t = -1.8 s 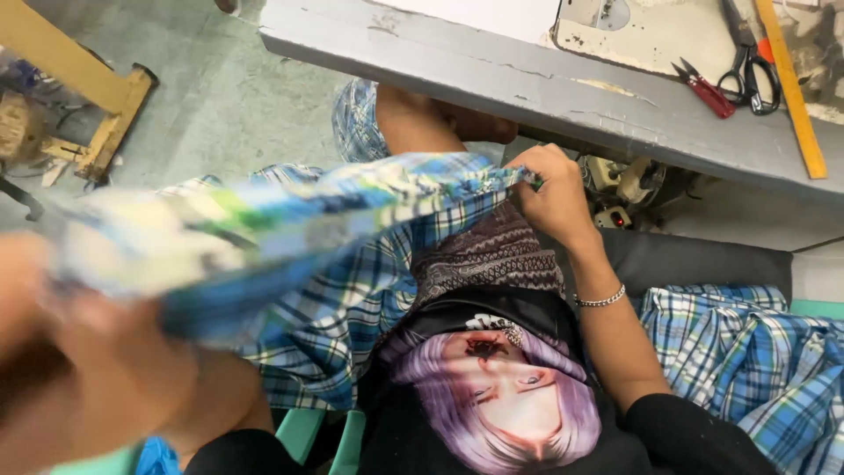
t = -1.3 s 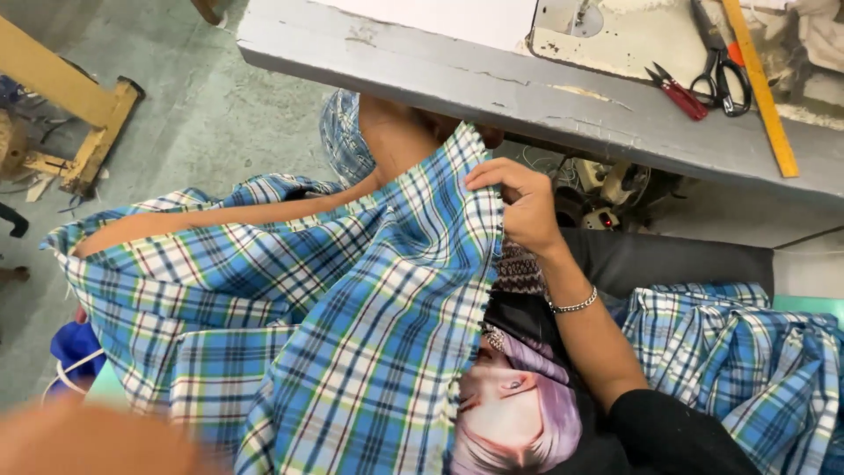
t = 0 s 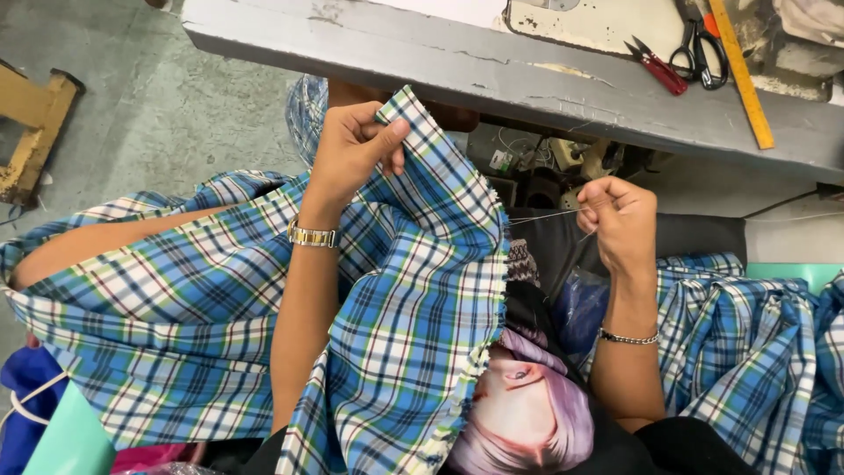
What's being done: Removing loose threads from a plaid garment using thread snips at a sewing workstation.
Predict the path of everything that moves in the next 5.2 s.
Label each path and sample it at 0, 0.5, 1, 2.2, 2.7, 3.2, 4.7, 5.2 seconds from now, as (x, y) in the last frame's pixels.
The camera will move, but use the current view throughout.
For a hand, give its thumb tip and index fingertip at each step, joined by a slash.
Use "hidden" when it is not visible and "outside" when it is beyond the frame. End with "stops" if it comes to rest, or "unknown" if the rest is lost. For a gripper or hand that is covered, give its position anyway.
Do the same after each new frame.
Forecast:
blue plaid garment: (336, 317) (323, 301) (336, 280) (333, 268) (344, 265) (310, 294) (293, 314) (324, 324)
red thread snips: (658, 67) (658, 67) (658, 67) (658, 67) (658, 74) (629, 74) (513, 228) (496, 245)
left hand: (407, 123)/(401, 135) (501, 200)/(501, 187) (505, 268)/(500, 260) (465, 201)/(462, 210) (476, 197)/(471, 209) (477, 192)/(470, 209) (468, 191)/(467, 198) (279, 119)/(290, 120)
right hand: (589, 179)/(581, 197) (593, 181)/(579, 195) (639, 177)/(636, 168) (701, 94)/(702, 76) (657, 77)/(668, 72) (644, 82)/(639, 86) (501, 225)/(508, 234) (477, 251)/(489, 260)

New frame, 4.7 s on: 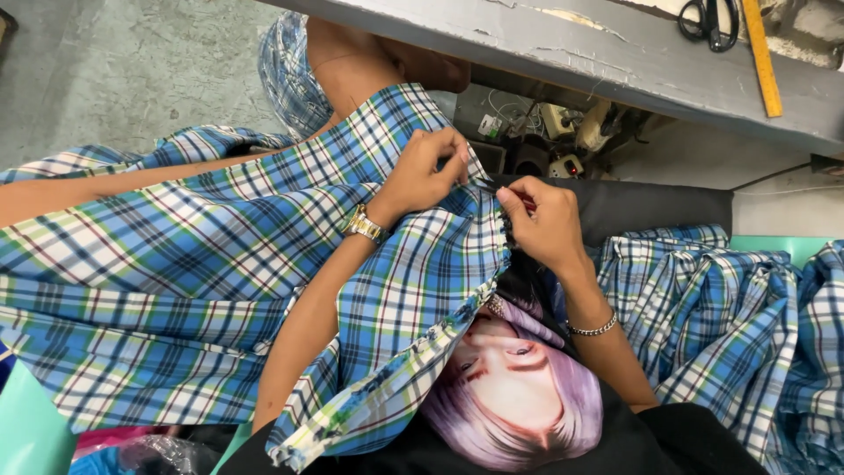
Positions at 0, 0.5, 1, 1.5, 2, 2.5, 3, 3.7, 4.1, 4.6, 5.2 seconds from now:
blue plaid garment: (277, 284) (311, 294) (231, 292) (186, 306) (202, 303) (204, 300) (202, 306) (197, 305) (199, 305) stops
red thread snips: (512, 195) (495, 212) (403, 227) (388, 203) (398, 163) (369, 227) (388, 201) (413, 166) (415, 168) (412, 166) (693, 31)
left hand: (468, 153)/(466, 161) (256, 58)/(269, 61) (413, 137)/(405, 157) (342, 148)/(298, 102) (342, 123)/(329, 95) (347, 117)/(357, 112) (363, 160)/(350, 101) (375, 167)/(366, 116) (377, 165)/(371, 118) (357, 138)/(357, 117) (260, 107)/(266, 125)
right hand: (499, 192)/(506, 201) (475, 219)/(486, 228) (401, 234)/(402, 222) (357, 215)/(375, 217) (358, 188)/(375, 176) (334, 241)/(359, 237) (392, 188)/(388, 191) (385, 163)/(402, 176) (385, 159)/(403, 176) (381, 167)/(398, 176) (670, 20)/(697, 28)

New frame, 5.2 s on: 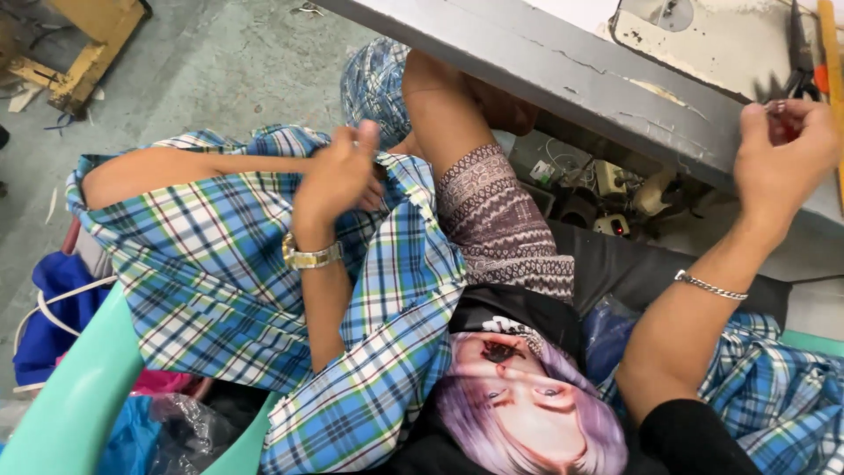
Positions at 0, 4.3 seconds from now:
blue plaid garment: (277, 277) (482, 222)
red thread snips: (778, 121) (814, 145)
left hand: (370, 120)/(363, 136) (325, 38)/outside
right hand: (757, 108)/(784, 119) (682, 252)/(674, 279)

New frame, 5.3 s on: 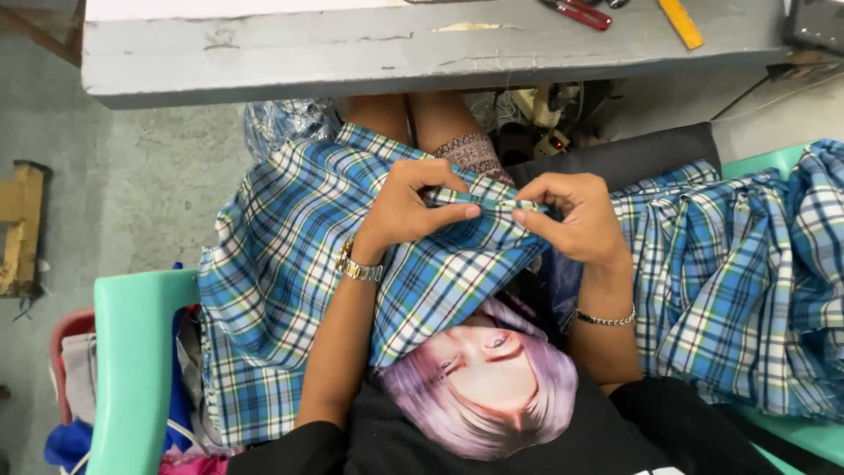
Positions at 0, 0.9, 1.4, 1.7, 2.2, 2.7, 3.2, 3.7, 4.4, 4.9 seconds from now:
blue plaid garment: (343, 257) (333, 266) (322, 264) stops
red thread snips: (580, 12) (580, 16) (510, 123) (460, 198) (472, 206) (462, 203) (454, 205) stops
left hand: (481, 210)/(472, 200) (445, 202)/(447, 196) (441, 193)/(428, 167) (437, 201)/(407, 150) (441, 214)/(418, 162) (444, 217)/(423, 166) stops
right hand: (512, 210)/(511, 200) (576, 13)/(579, 11) (557, 94)/(540, 116) (460, 193)/(466, 197) (469, 198)/(484, 207) (454, 196)/(470, 207) (445, 201)/(461, 209) stops

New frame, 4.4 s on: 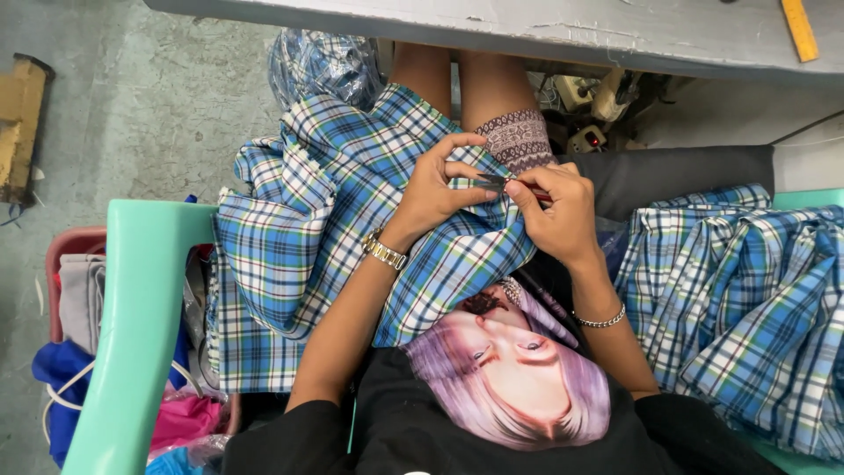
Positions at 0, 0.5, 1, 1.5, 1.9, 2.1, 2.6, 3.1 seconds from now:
blue plaid garment: (356, 231) (357, 230) (357, 232) (357, 232) (359, 232) (356, 232) (358, 221) (417, 266)
red thread snips: (514, 186) (514, 187) (519, 183) (548, 187) (540, 193) (580, 143) (688, 9) (688, 9)
left hand: (497, 201)/(488, 142) (496, 200)/(487, 145) (497, 199)/(487, 145) (504, 191)/(505, 180) (503, 194)/(507, 182) (488, 194)/(464, 203) (467, 206)/(427, 212) (474, 217)/(425, 203)
right hand: (504, 181)/(514, 191) (508, 179)/(515, 196) (517, 173)/(517, 190) (549, 178)/(545, 192) (533, 182)/(538, 196) (616, 93)/(612, 112) (651, 41)/(663, 47) (509, 187)/(524, 161)

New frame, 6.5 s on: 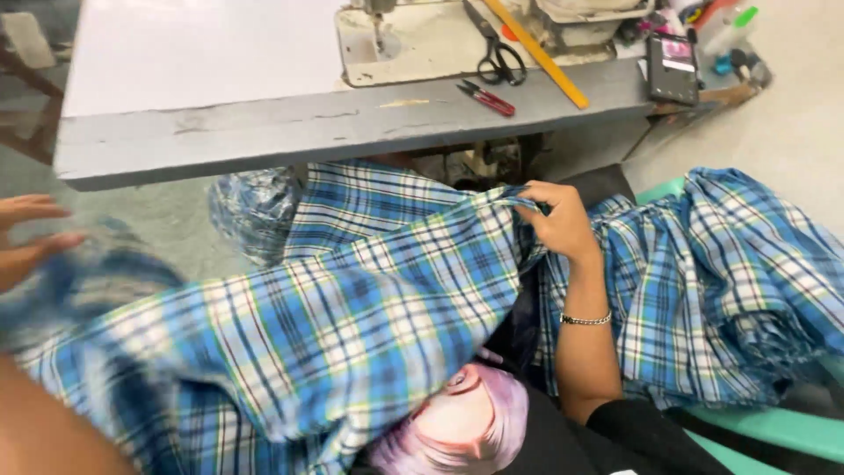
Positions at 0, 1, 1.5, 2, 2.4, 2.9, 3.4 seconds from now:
blue plaid garment: (316, 323) (312, 308) (308, 333) (280, 337) (263, 325) (301, 302) (284, 317)
left hand: (108, 197)/(109, 167) (321, 269)/(323, 271) (144, 429)/(148, 402) (303, 265)/(293, 230) (454, 250)/(456, 212) (193, 208)/(174, 214) (461, 300)/(452, 286)
right hand: (514, 203)/(514, 212) (524, 212)/(509, 204) (591, 254)/(577, 245) (487, 230)/(493, 246) (505, 249)/(509, 263) (514, 226)/(533, 253) (494, 225)/(521, 255)

